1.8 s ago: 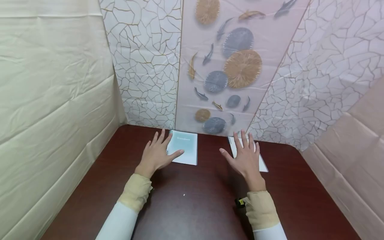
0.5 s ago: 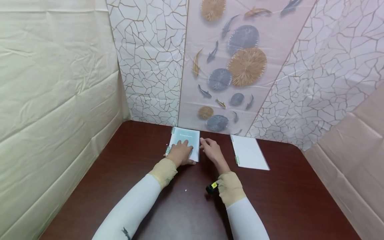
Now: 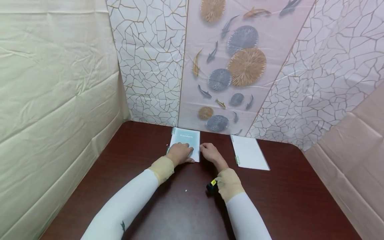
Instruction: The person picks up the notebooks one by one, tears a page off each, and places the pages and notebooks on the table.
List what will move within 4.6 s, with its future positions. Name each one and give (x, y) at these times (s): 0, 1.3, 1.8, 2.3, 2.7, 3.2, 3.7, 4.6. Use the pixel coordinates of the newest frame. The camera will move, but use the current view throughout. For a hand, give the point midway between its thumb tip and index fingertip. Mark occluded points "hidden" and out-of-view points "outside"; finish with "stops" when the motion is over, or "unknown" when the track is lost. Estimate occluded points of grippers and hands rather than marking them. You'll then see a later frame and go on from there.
teal-covered spiral notebook: (184, 143) (184, 143) (185, 143) (184, 142) (184, 142) (183, 142) (180, 146) (168, 143)
left hand: (196, 156) (199, 154) (199, 153) (200, 154) (199, 151) (195, 145) (172, 136) (139, 136)
right hand: (203, 146) (206, 145) (205, 146) (205, 146) (205, 146) (198, 146) (191, 147) (192, 152)

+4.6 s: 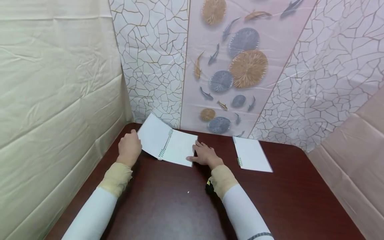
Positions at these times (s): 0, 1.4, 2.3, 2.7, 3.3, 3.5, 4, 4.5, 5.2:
left hand: (141, 137) (178, 142) stops
right hand: (194, 153) (194, 152) (193, 141) (192, 143) (188, 136) (192, 131) (194, 137) stops

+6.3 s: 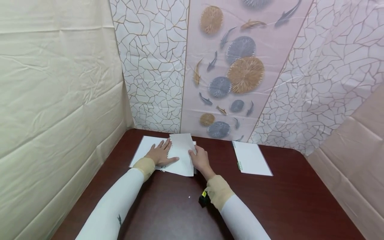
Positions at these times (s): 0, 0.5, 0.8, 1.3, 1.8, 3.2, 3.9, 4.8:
white notebook page with punched edge: (181, 155) (181, 156) (182, 156) (184, 156) (193, 152) (213, 156) (213, 161) (214, 159)
right hand: (194, 147) (195, 150) (195, 153) (197, 151) (204, 146) (225, 151) (224, 145) (187, 158)

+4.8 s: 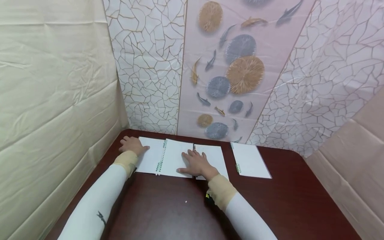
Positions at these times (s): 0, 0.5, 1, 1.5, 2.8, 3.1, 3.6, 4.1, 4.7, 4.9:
teal-covered spiral notebook: (165, 157) (166, 157) (167, 157) (166, 157) (173, 158) (174, 159) (174, 160) (177, 161) (177, 158) (175, 157)
left hand: (145, 145) (145, 145) (146, 145) (144, 145) (169, 131) (174, 132) (185, 138) (190, 145) (192, 150) (193, 154)

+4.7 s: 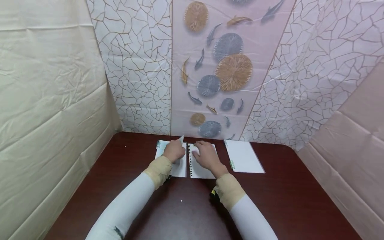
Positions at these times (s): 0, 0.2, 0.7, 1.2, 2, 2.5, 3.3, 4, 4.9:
left hand: (185, 150) (187, 153) (188, 141) (178, 134) (174, 136) (176, 138) (183, 141) (240, 165) (250, 176)
right hand: (196, 148) (203, 141) (215, 133) (221, 135) (220, 138) (220, 139) (225, 137) (260, 132) (263, 153)

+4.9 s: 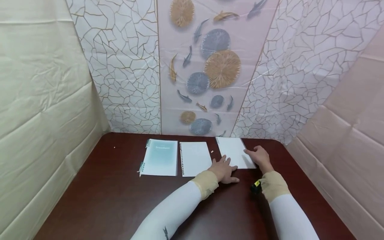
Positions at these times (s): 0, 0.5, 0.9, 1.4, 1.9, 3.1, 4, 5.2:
white spiral notebook with translucent cover: (235, 153) (235, 153) (235, 152) (238, 153) (239, 156) (238, 158) (229, 159) (230, 159)
left hand: (241, 172) (242, 174) (242, 173) (238, 157) (227, 135) (218, 136) (205, 146) (207, 158)
right hand: (254, 149) (254, 153) (253, 155) (256, 152) (246, 144) (216, 145) (225, 136) (243, 152)

